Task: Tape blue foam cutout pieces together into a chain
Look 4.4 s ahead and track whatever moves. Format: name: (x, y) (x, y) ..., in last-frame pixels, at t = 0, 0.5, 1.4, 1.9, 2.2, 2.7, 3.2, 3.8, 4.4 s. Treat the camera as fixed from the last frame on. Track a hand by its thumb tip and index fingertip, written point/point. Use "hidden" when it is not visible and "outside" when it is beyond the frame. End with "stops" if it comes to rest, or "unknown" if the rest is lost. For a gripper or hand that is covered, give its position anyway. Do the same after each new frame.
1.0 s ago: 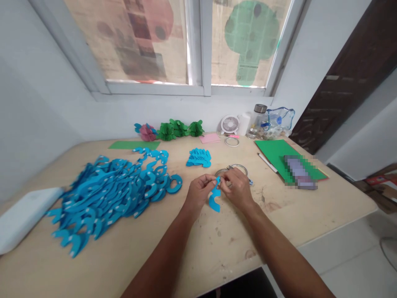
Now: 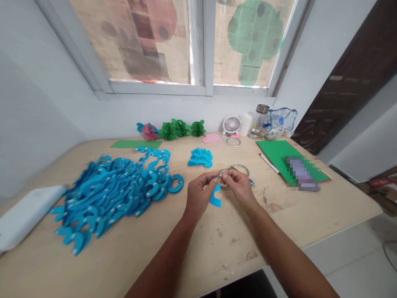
left hand: (219, 180)/(220, 176) (220, 181)/(221, 181) (220, 181)/(221, 181) (218, 180)/(219, 182) (219, 182)/(219, 183) (218, 182)/(218, 186) (217, 182)/(218, 186) (221, 182)/(220, 185) (223, 182)/(223, 184)

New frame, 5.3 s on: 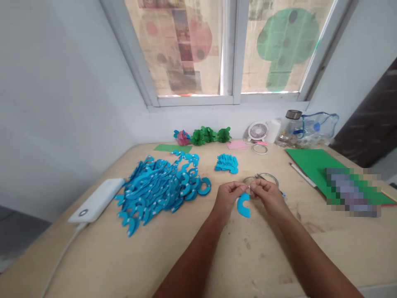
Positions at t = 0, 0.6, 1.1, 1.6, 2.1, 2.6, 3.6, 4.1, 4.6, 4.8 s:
curved blue foam cutout piece: (242, 204) (242, 207) (241, 207) (240, 207) (240, 206) (237, 208) (237, 207) (235, 207) stops

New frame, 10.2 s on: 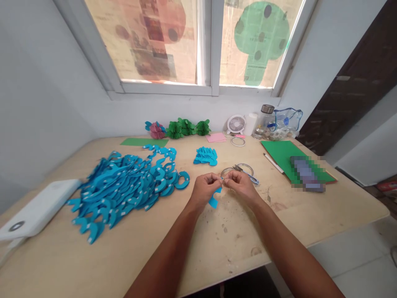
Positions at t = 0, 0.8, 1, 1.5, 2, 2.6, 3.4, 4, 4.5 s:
curved blue foam cutout piece: (214, 198) (213, 195) (213, 195) (214, 195) (215, 194) (215, 191) (213, 192) (216, 191) (217, 185)
left hand: (224, 182)/(223, 185) (224, 179)/(222, 186) (224, 180)/(222, 186) (224, 179)/(223, 185) (223, 177)/(224, 184) (224, 178)/(223, 175) (223, 179)/(223, 182) (223, 179)/(224, 178) (219, 176)/(218, 169)

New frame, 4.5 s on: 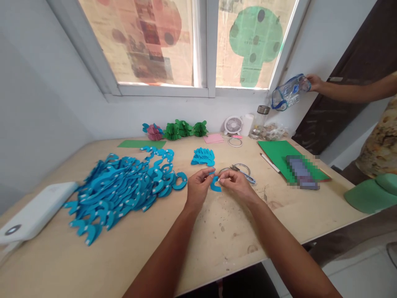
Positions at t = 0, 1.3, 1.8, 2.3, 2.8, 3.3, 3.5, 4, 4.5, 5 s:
left hand: (216, 175)/(215, 169) (217, 178)/(217, 175) (215, 182)/(217, 172) (216, 178)/(217, 173) (217, 179)/(217, 173) (217, 178)/(217, 175) (217, 179)/(217, 175) (218, 179)/(217, 174) (213, 178)/(214, 170) (206, 176)/(208, 168)
right hand: (219, 181)/(221, 182) (252, 148)/(252, 151) (266, 138)/(267, 140) (264, 137)/(266, 140) (279, 136)/(277, 138) (251, 143)/(249, 143) (259, 138)/(256, 139) (270, 136)/(269, 136) (236, 158)/(236, 159) (213, 180)/(215, 180)

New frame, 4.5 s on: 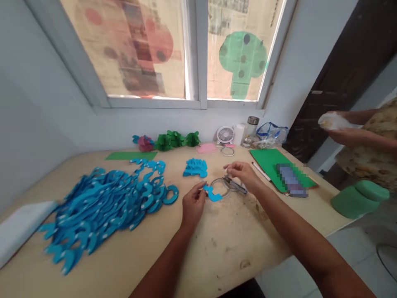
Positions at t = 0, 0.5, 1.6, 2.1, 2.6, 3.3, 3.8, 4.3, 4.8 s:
curved blue foam cutout piece: (212, 195) (203, 193) (205, 191) (206, 192) (206, 190) (204, 189) (201, 193) (201, 191) (204, 188)
left hand: (205, 191)/(206, 183) (197, 190)/(200, 181) (199, 186)/(199, 186) (201, 186)/(201, 187) (201, 186)/(200, 186) (199, 185)/(205, 181) (200, 183)/(201, 184) (199, 183)/(202, 179) (199, 186)/(205, 181)
right hand: (228, 170)/(227, 171) (204, 194)/(206, 194) (212, 187)/(213, 188) (207, 192)/(209, 192) (209, 189)/(211, 190) (205, 197)/(206, 198) (206, 204)/(203, 206) (207, 201)/(206, 203) (205, 198)/(207, 199)

